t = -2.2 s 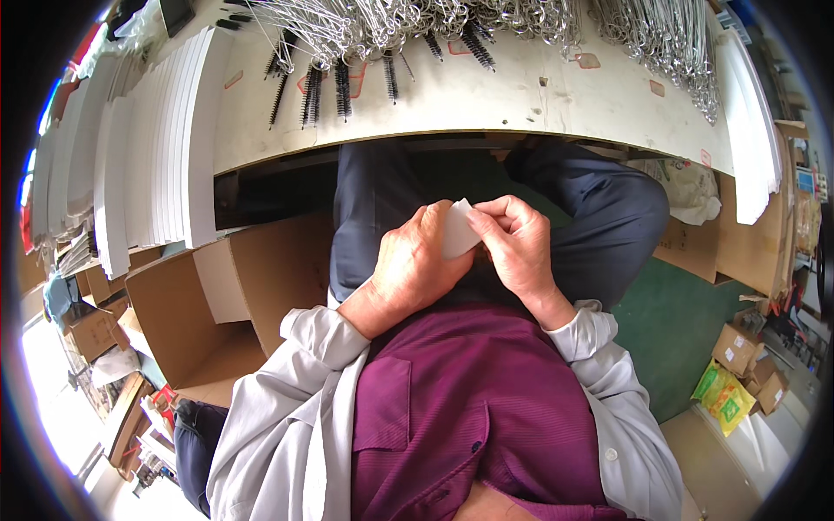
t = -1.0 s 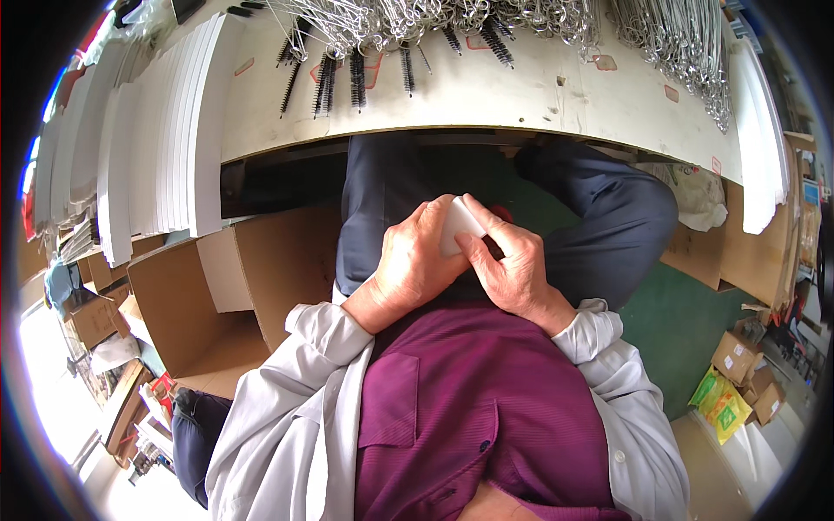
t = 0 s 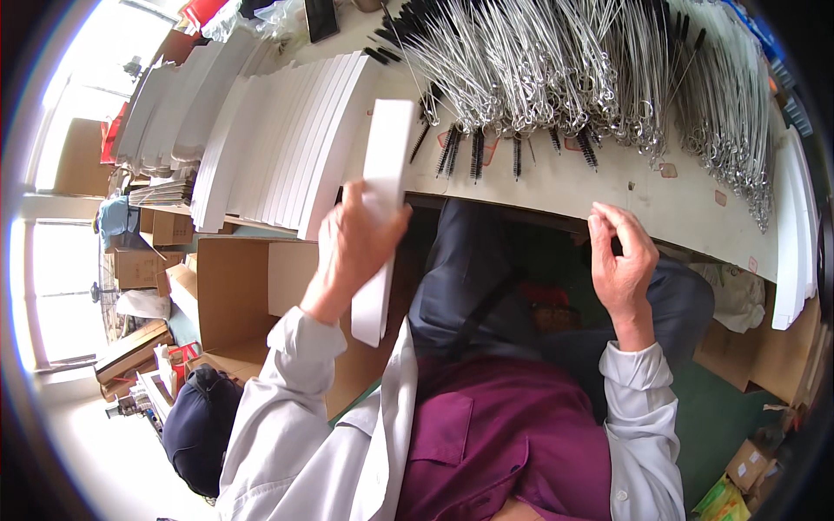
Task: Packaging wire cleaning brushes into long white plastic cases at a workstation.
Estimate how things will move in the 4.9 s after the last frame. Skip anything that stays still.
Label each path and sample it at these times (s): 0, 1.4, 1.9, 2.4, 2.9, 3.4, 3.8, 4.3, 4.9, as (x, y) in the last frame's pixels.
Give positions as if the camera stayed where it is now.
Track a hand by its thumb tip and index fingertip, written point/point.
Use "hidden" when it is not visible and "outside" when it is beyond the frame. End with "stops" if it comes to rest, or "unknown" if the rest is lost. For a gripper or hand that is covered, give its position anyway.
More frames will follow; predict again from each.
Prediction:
long white box: (380, 219) (375, 173) stops
set of black-bristled wire brushes: hidden (395, 67) (393, 65) (405, 56) (322, 21) outside (660, 139) (680, 223) (728, 211)
left hand: (403, 209)/(367, 188) (428, 113)/(426, 110) (437, 106)/(434, 100) (436, 96)/(437, 85) (181, 33)/outside (90, 128)/(136, 17) (402, 64)/(437, 70) (565, 248)/(564, 251) (663, 215)/(654, 220)
right hand: (595, 217)/(599, 205) (607, 199)/(607, 193) (480, 142)/(473, 124) (462, 125)/(461, 98) (457, 119)/(455, 92) (453, 166)/(454, 140) (711, 153)/(640, 96) (712, 209)/(684, 199) (734, 200)/(715, 188)

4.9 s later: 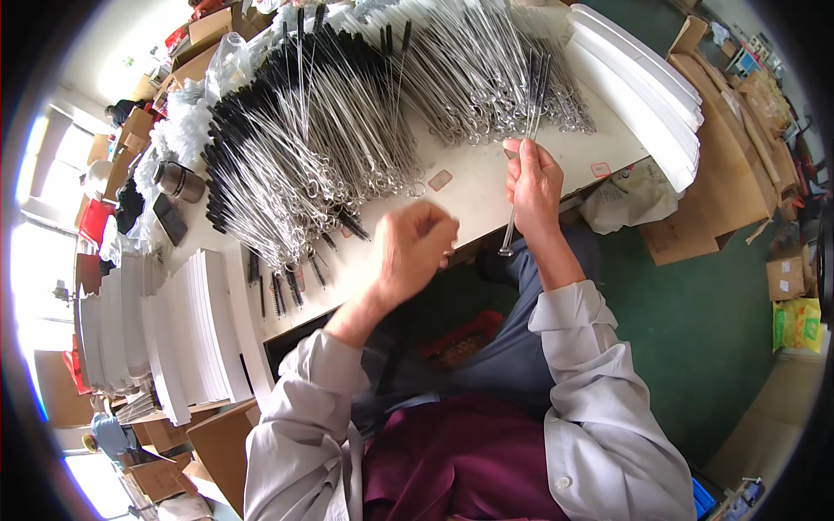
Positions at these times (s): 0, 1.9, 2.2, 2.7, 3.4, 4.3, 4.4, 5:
set of white-bristled wire brushes: hidden (448, 93) (447, 91) (445, 91) (459, 97) (429, 44) (423, 31) (322, 88)
left hand: (451, 223)/(450, 232) (457, 150)/(455, 144) (461, 145)/(457, 143) (467, 146)/(461, 142) (500, 169)/(496, 162) outside outside (255, 127)/(264, 130)
right hand: (526, 140)/(503, 148) (514, 151)/(496, 158) (514, 152)/(496, 157) (515, 152)/(496, 156) (517, 150)/(499, 155) (511, 150)/(495, 154) stops

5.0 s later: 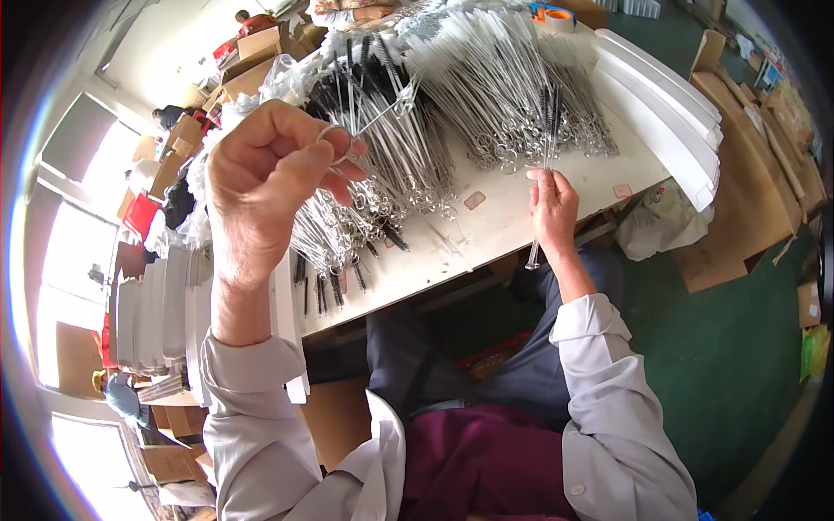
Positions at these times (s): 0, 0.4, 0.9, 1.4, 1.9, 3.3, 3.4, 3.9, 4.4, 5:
long white box: (285, 319) (285, 319) (285, 319) (285, 319) (285, 319) (285, 319) (285, 319) (285, 319) (277, 325) (253, 308)
set of black-bristled wire brushes: (545, 176) (472, 142) (433, 111) (458, 133) (519, 136) (429, 288) (431, 288) (443, 295) (431, 316) (419, 349)
set of white-bristled wire brushes: (375, 117) (370, 131) (386, 136) (367, 130) (329, 197) (404, 283) (404, 284) (435, 297) (419, 317) (402, 352)
left hand: (325, 144)/(332, 147) (314, 163)/(321, 170) (321, 161)/(323, 170) (248, 154)/(260, 164) (196, 177)/(212, 180) (329, 245)/(324, 244) (332, 253)/(327, 252) (322, 317)/(303, 318) (296, 336)/(302, 332) (267, 292)/(270, 276)
right hand: (541, 170)/(526, 177) (445, 128)/(457, 142) (395, 110)/(412, 117) (440, 136)/(451, 140) (505, 132)/(507, 142) (432, 294)/(427, 313) (433, 296)/(427, 315) (442, 299)/(448, 319) (427, 321)/(439, 340) (419, 354)/(438, 371)

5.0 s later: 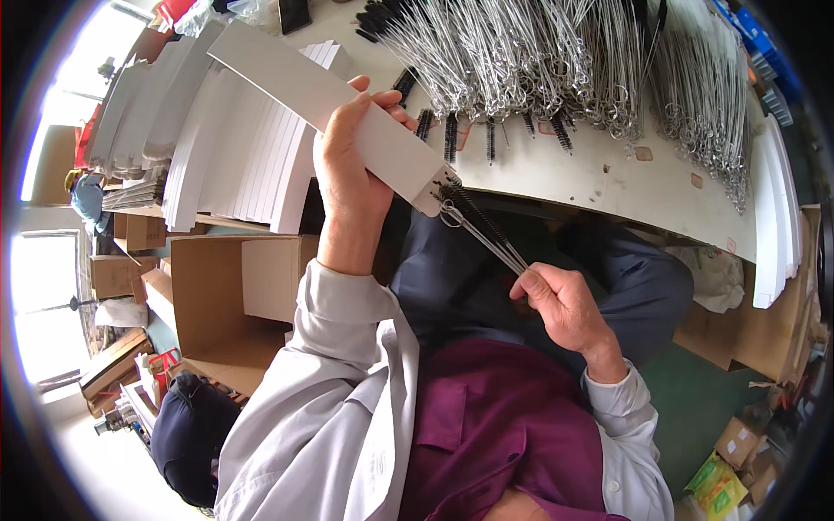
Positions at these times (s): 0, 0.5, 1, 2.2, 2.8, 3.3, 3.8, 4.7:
long white box: (332, 111) (353, 115) (367, 118) (452, 246) (462, 278) (467, 276) (463, 281) (473, 278)
set of black-bristled wire brushes: (519, 264) (517, 267) (527, 252) (557, 268) (563, 265) (551, 255) hidden hidden
set of white-bristled wire brushes: (508, 262) (508, 265) (519, 254) (559, 275) (574, 268) (557, 266) hidden hidden
left hand: (360, 97)/(367, 80) (374, 107)/(396, 96) (393, 113)/(418, 111) (496, 284)/(526, 236) (498, 282)/(500, 255) (506, 280)/(495, 251) (500, 282)/(495, 261) (501, 283)/(488, 252)
right hand: (524, 273)/(521, 297) (523, 272)/(524, 306) (531, 255)/(534, 287) (531, 301)/(544, 272) (580, 227)/(595, 247) (565, 244)/(564, 242) (537, 254)/(546, 252) (518, 281)/(532, 249)

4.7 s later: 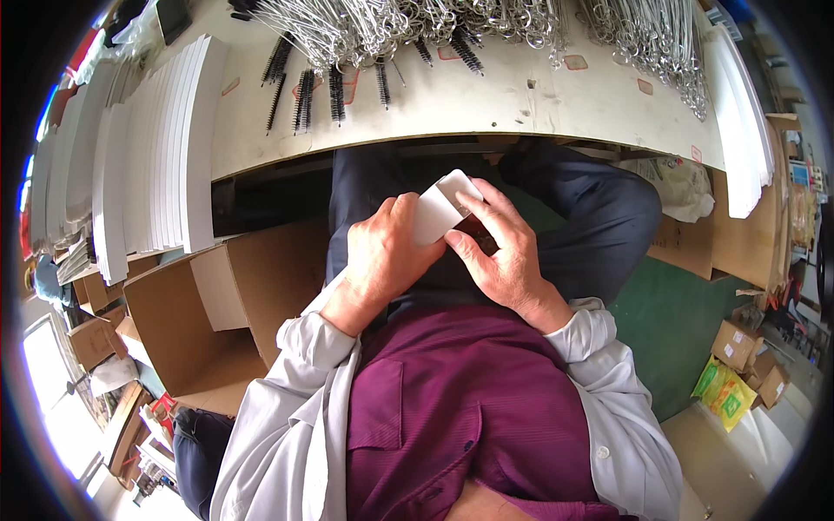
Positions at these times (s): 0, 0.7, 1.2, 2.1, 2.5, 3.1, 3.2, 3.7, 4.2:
long white box: (397, 241) (415, 239) (420, 239) (423, 239) (427, 235) (426, 239) (426, 238) (419, 231) (174, 204)
left hand: (438, 236)/(415, 205) (458, 239)/(438, 186) (450, 242)/(446, 195) (456, 240)/(436, 197) (452, 240)/(436, 200) (450, 240)/(432, 201) (448, 239)/(431, 199) (436, 242)/(416, 202) (184, 213)/(172, 201)
right hand: (452, 232)/(461, 192) (469, 210)/(466, 186) (470, 218)/(458, 204) (454, 213)/(452, 207) (460, 211)/(457, 216) (444, 228)/(443, 197) (439, 233)/(440, 195) (454, 210)/(449, 176) (452, 118)/(449, 110)

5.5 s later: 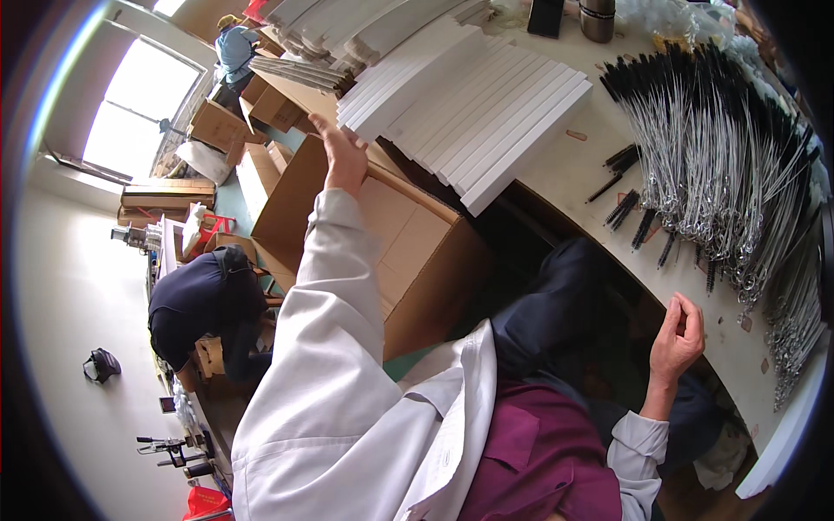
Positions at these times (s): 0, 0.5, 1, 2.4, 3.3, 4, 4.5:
flat white box blank: hidden hidden hidden (787, 422) (662, 318) (651, 310) (633, 304)
left hand: (308, 115)/(345, 115) (310, 106)/(339, 102) (297, 99)/(303, 86) (644, 255)/(654, 246) (670, 369)/(722, 341) (652, 338)/(696, 314) (641, 332)/(685, 313)

